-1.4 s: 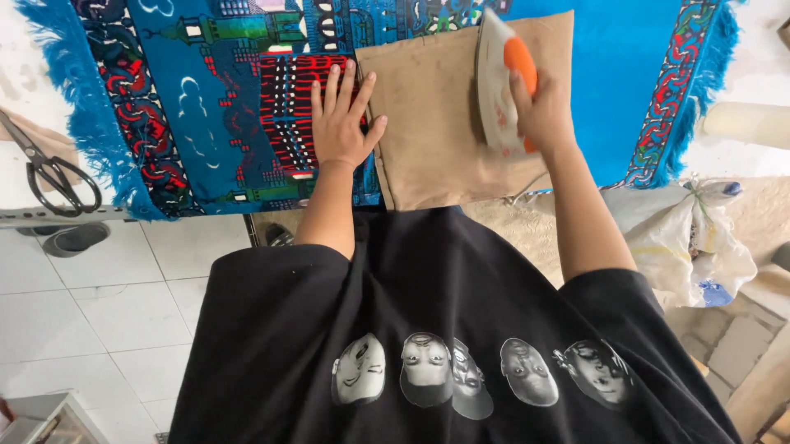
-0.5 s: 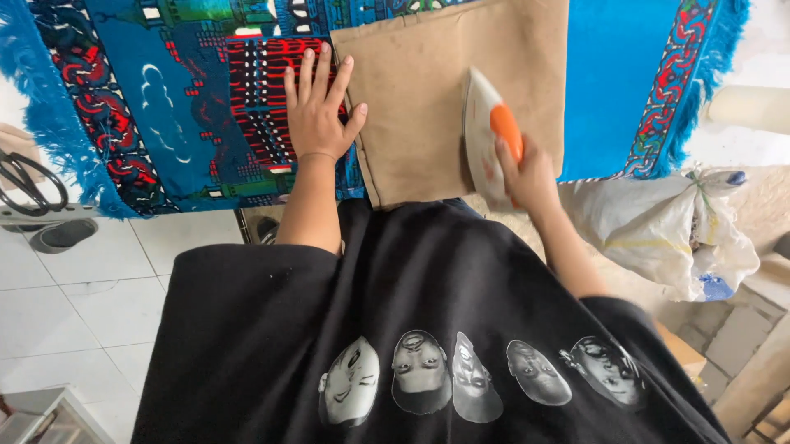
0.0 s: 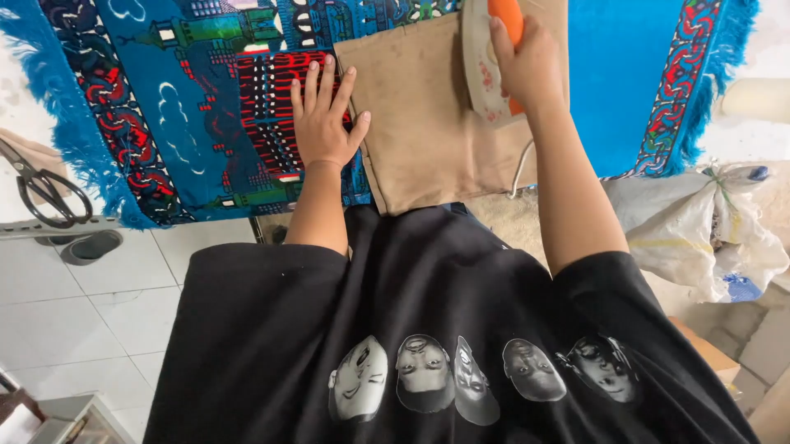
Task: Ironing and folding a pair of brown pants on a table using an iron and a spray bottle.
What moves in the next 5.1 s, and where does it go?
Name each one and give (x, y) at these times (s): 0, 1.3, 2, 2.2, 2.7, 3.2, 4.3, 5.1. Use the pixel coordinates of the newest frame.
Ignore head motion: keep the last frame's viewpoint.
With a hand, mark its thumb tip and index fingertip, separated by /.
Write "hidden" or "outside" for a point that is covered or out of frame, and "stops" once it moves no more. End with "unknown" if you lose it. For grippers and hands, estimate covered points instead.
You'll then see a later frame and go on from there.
white iron with orange handle: (496, 49) (537, 172) (499, 127) (504, 150) (502, 120) (498, 164) (500, 65) (497, 61)
left hand: (367, 108)/(355, 68) (434, 83)/(436, 41) (449, 46)/(453, 1) (447, 41)/outside (448, 4)/(444, 3) (346, 95)/(336, 58) (365, 105)/(351, 61) (363, 104)/(350, 61)
right hand: (500, 26)/(507, 47) (544, 172)/(552, 158) (504, 124)/(509, 97) (508, 143)/(513, 115) (507, 106)/(513, 82) (500, 158)/(508, 129) (502, 54)/(517, 26) (501, 45)/(514, 20)

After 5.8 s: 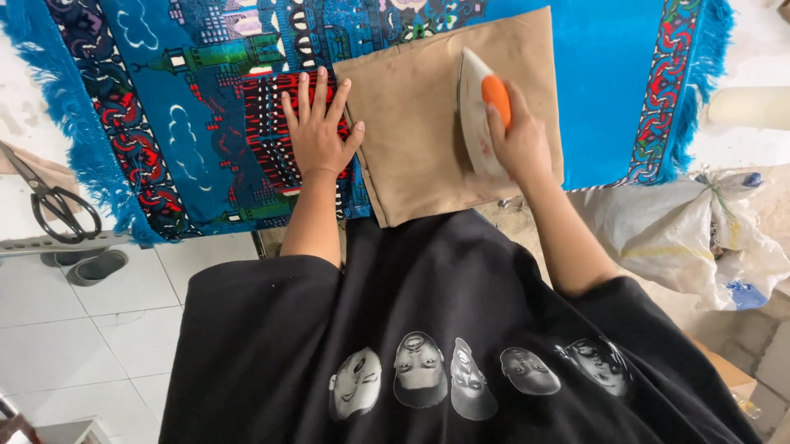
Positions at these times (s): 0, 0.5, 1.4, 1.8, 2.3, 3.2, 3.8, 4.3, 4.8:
white iron with orange handle: (489, 117) (513, 138) (524, 142) (547, 48) (546, 182) (522, 193) (506, 191) (510, 197) (498, 194)
left hand: (361, 117)/(348, 77) (361, 116)/(347, 77) (362, 115)/(348, 75) (361, 115)/(347, 75) (361, 117)/(349, 75) (447, 179)/(440, 134) (439, 184)/(440, 143) (437, 186)/(446, 149) (436, 185)/(445, 149)
right hand: (493, 106)/(506, 81) (518, 131)/(524, 103) (531, 134)/(539, 108) (554, 25)/(567, 4) (544, 178)/(560, 155) (524, 209)/(543, 178) (527, 193)/(528, 194) (518, 194)/(525, 199) (505, 197)/(507, 207)

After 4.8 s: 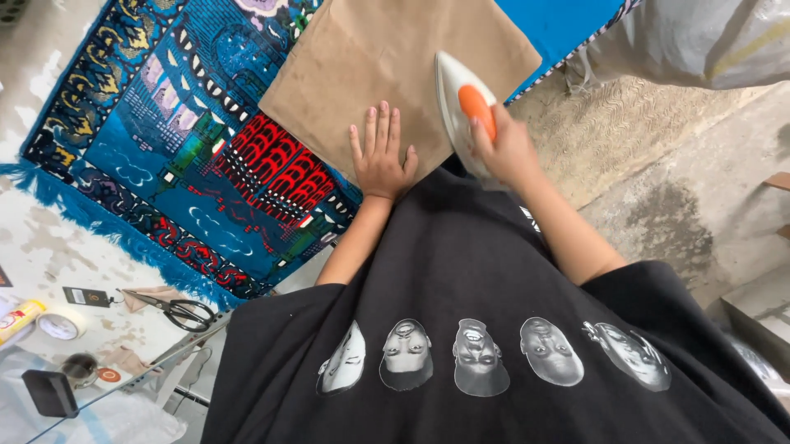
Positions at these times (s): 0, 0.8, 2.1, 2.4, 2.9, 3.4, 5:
white iron with orange handle: (470, 118) (472, 133) (474, 120) (526, 40) outside outside outside
left hand: (411, 145)/(395, 109) (410, 146)/(394, 109) (410, 145)/(394, 110) (411, 145)/(394, 110) (372, 25)/(366, 40) outside (280, 62)/(285, 66)
right hand: (476, 118)/(490, 124) (470, 141)/(492, 142) (475, 125)/(499, 130) (532, 4)/(550, 8) outside outside outside

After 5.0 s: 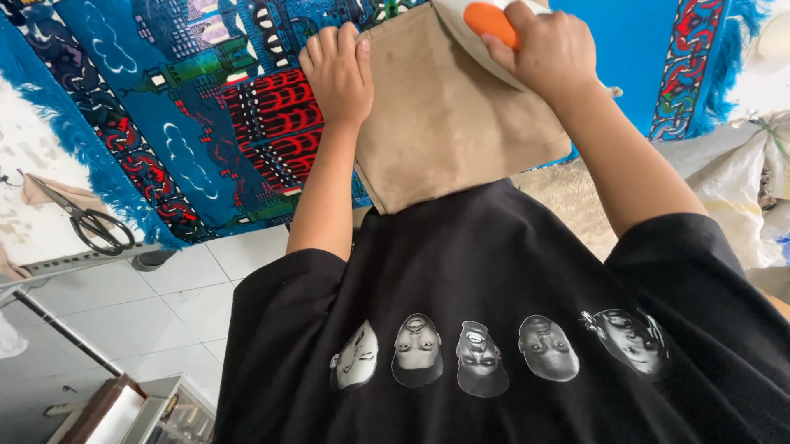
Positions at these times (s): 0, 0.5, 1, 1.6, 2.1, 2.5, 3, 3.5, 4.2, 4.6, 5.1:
white iron with orange handle: (500, 37) (547, 125) (545, 19) (509, 54) (499, 113) (536, 161) (583, 159) (519, 21) (429, 116) (432, 68) (438, 94)
left hand: (361, 46)/(356, 46) (359, 43)/(354, 40) (358, 42)/(353, 39) (357, 44)/(352, 43) (355, 42)/(352, 46) (356, 45)/(354, 46) (355, 62)/(346, 28) (337, 104)/(321, 65) (330, 102)/(315, 64) stops
right hand: (490, 37)/(515, 23) (538, 130)/(559, 123) (530, 5)/(555, 15) (509, 42)/(538, 51) (496, 102)/(513, 120) (541, 165)/(557, 178) (599, 162)/(606, 158) outside (440, 115)/(440, 76) (433, 50)/(436, 6) (443, 81)/(451, 41)

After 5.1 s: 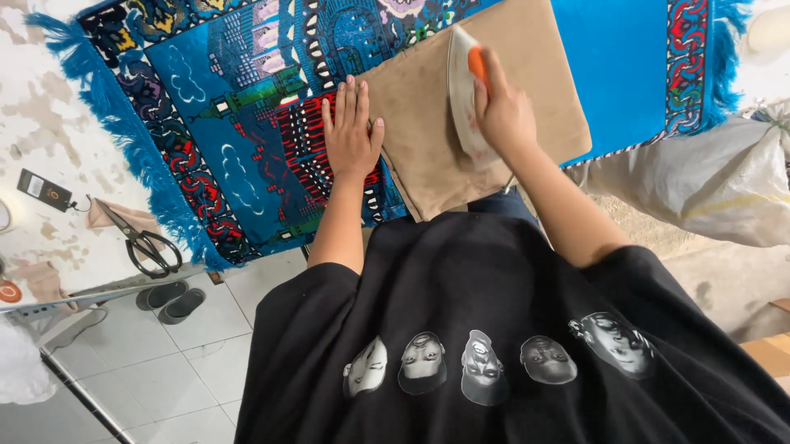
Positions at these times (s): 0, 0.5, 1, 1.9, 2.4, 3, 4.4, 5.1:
white iron with orange handle: (475, 96) (541, 179) (611, 228) (601, 245) (616, 244) (574, 128) outside outside
folded brown pants: (472, 106) (472, 106) (472, 106) (524, 22) (449, 27) (466, 41) stops
left hand: (379, 116)/(362, 82) (383, 118)/(366, 82) (454, 60)/(444, 8) (453, 3)/outside (429, 108)/(427, 101) (457, 144)/(440, 106) (398, 97)/(376, 52) (394, 90)/(374, 50)
right hand: (480, 84)/(485, 50) (549, 183)/(554, 155) (621, 228)/(640, 214) (621, 240)/(638, 233) (634, 239)/(652, 238) (579, 141)/(598, 120) outside outside

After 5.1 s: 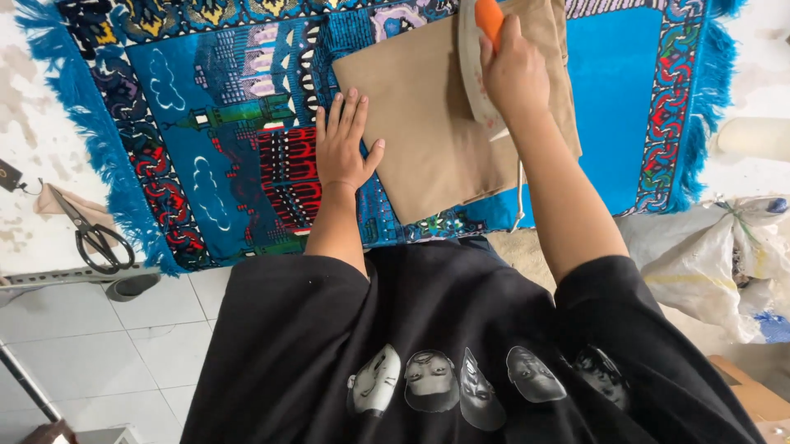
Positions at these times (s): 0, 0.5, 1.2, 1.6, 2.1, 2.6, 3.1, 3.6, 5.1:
white iron with orange handle: (489, 59) (517, 114) (548, 122) (553, 114) (557, 142) (552, 106) (550, 37) (540, 36) (537, 43)
left hand: (380, 137)/(365, 96) (382, 136)/(365, 96) (382, 139)/(367, 95) (381, 133)/(366, 93) outside outside (400, 103)/(382, 62) (377, 126)/(362, 85) (379, 128)/(362, 87)
right hand: (486, 42)/(504, 38) (520, 112)/(537, 100) (554, 117)/(576, 103) (562, 118)/(579, 104) (566, 142)/(571, 132) (556, 103)/(564, 96) (557, 2)/(565, 20) (536, 10)/(553, 20) (542, 14)/(556, 25)

